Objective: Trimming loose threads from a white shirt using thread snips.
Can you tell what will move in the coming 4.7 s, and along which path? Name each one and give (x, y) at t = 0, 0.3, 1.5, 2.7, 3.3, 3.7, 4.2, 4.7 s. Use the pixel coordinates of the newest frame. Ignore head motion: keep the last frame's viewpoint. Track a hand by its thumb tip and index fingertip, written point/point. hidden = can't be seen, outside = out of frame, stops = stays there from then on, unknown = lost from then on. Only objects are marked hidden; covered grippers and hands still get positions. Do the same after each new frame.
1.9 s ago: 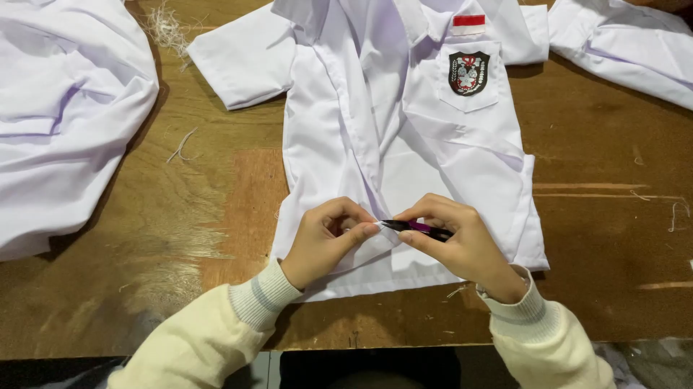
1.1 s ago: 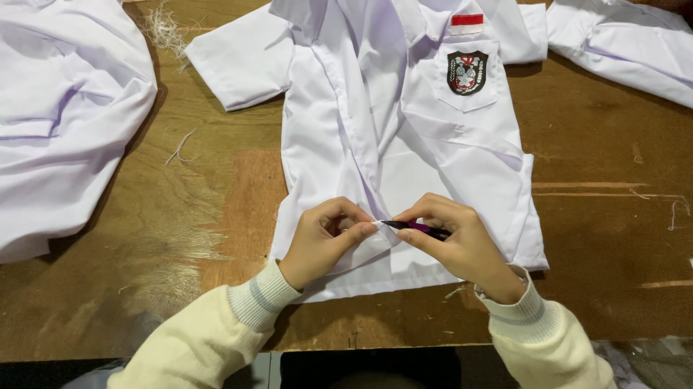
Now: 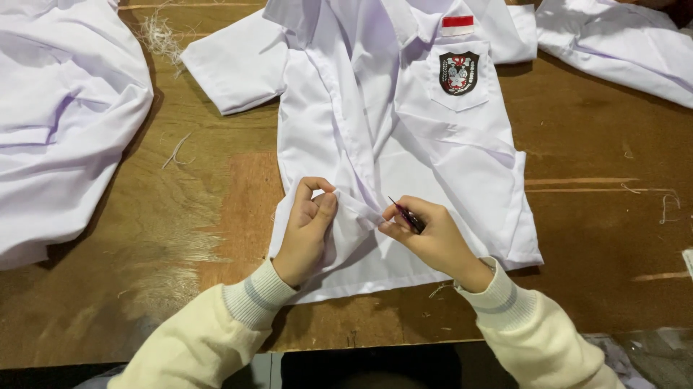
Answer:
black and purple thread snips: (408, 216) (413, 211) (414, 215) (425, 206) (421, 214) (435, 204) (410, 217) (406, 222)
left hand: (328, 196)/(328, 192) (359, 217)/(335, 185) (368, 220)/(354, 219) (367, 228)/(376, 210) (380, 233)/(381, 214) (375, 231)/(374, 215) (371, 226)/(365, 211) (371, 225)/(365, 212)
right hand: (382, 227)/(383, 217) (386, 217)/(384, 217) (379, 225)/(382, 219) (386, 211)/(393, 211) (384, 217)/(389, 219) (400, 205)/(402, 205) (398, 215)/(394, 204) (392, 225)/(394, 216)

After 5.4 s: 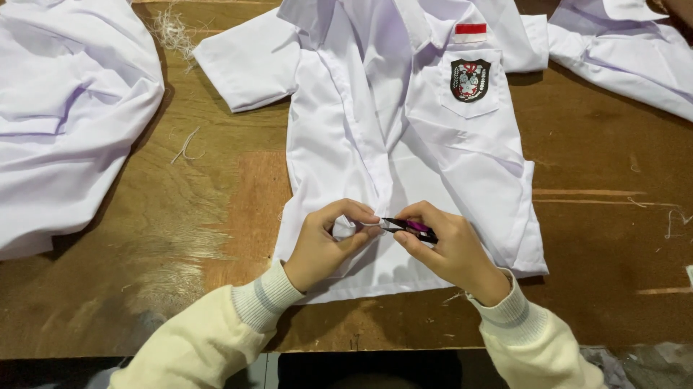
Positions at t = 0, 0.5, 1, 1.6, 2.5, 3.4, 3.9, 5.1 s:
black and purple thread snips: (413, 228) (409, 229) (406, 228) (406, 229) (432, 213) (576, 176) (424, 215) (674, 197)
left hand: (380, 233)/(377, 221) (381, 230)/(373, 220) (383, 230)/(373, 221) (384, 230)/(374, 221) (380, 229)/(368, 221) (370, 224)/(367, 222) (381, 236)/(379, 226) (292, 183)/(281, 164)
right hand: (398, 235)/(401, 223) (393, 235)/(396, 221) (395, 232)/(396, 222) (392, 228)/(393, 221) (421, 206)/(417, 204) (555, 169)/(546, 165) (395, 216)/(398, 212) (647, 179)/(659, 192)

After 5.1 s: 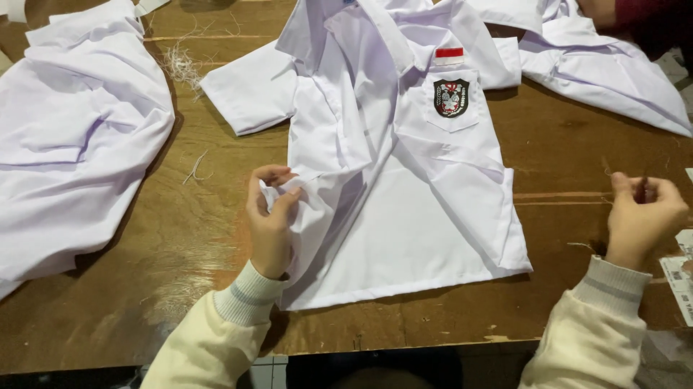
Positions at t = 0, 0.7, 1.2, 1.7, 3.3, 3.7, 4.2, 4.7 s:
white short-sleeved shirt with pocket badge: (390, 162) (389, 159) (388, 155) (389, 156) (379, 168) (375, 166) (377, 163) (374, 160)
black and purple thread snips: (642, 190) (616, 191) (626, 188) (538, 199) hidden (501, 259) (393, 235) (322, 217)
left hand: (297, 190)/(287, 174) (207, 190)/(209, 187) (223, 190)/(224, 183) (232, 189)/(230, 182) (145, 257)/(102, 250) (175, 266)/(114, 244) (215, 257)/(201, 232) (283, 247)/(271, 250)
right hand: (617, 176)/(628, 186) (596, 184)/(622, 177) (597, 177)/(613, 176) (516, 194)/(521, 188) unknown

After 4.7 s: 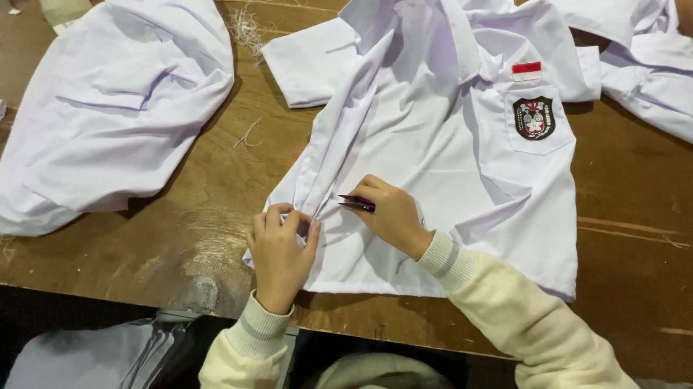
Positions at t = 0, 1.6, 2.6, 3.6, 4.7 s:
black and purple thread snips: (358, 203) outside (627, 228) stops
left hand: (317, 226)/(305, 227) (312, 225)/(305, 229) (281, 220)/(257, 200) (237, 153)/(235, 132) (384, 227)/(390, 204)
right hand: (348, 207)/(350, 200) (673, 160)/(686, 175) (631, 200)/(657, 199) (642, 207)/(644, 205) (482, 214)/(486, 208)

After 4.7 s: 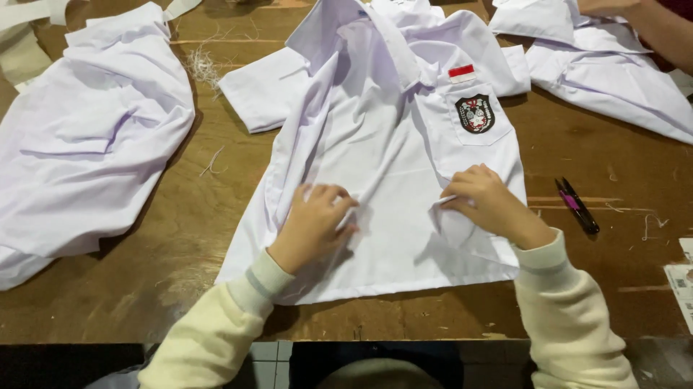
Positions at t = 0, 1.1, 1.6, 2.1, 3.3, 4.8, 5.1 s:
white short-sleeved shirt with pocket badge: (377, 162) (413, 168) (412, 178) (410, 171) (371, 177) (375, 175) (377, 174)
black and purple thread snips: (576, 205) (576, 205) (576, 205) (576, 205) (576, 205) (491, 188) (491, 192)
left hand: (353, 229)/(354, 207) (430, 311)/(425, 297) (504, 213)/(509, 193) (434, 119)/(442, 114) (416, 227)/(421, 189) (432, 186)/(433, 183) (434, 184)/(437, 181)
right hand: (442, 206)/(445, 200) (665, 156)/(656, 143) (624, 176)/(624, 152) (660, 135)/(597, 137) (448, 208)/(436, 188) (481, 195)/(479, 172) (462, 202)/(463, 186)

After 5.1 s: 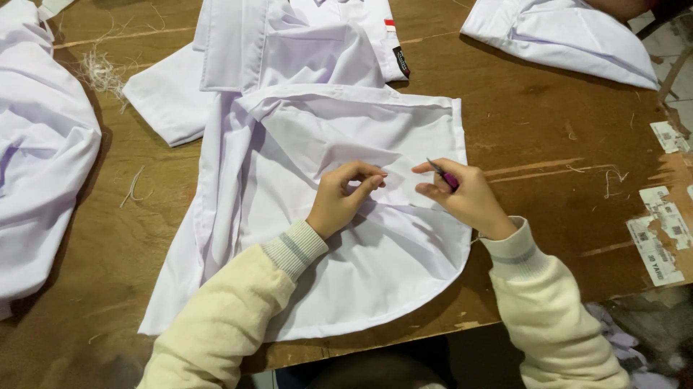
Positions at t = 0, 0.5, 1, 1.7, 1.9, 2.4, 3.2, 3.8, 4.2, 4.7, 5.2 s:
black and purple thread snips: (445, 177) (434, 178) (445, 177) (428, 192) (400, 218) (405, 210) (390, 207) (389, 207) (390, 207) (414, 191) (417, 186)
left hand: (383, 178)/(386, 174) (376, 174)/(378, 162) (395, 199)/(395, 197) (368, 178)/(384, 167) (365, 183)/(386, 168) (361, 198)/(387, 175) (354, 189)/(378, 177) (354, 189)/(380, 176) (355, 190)/(380, 176) (359, 187)/(380, 169) (363, 201)/(386, 193)
right hand: (418, 190)/(418, 172) (407, 187)/(408, 184) (411, 175)/(415, 174) (411, 189)/(403, 177) (395, 218)/(384, 206) (392, 222)/(382, 200) (380, 210)/(384, 203) (380, 210)/(384, 203) (381, 210)/(385, 205) (397, 189)/(402, 181) (391, 193)/(391, 187)

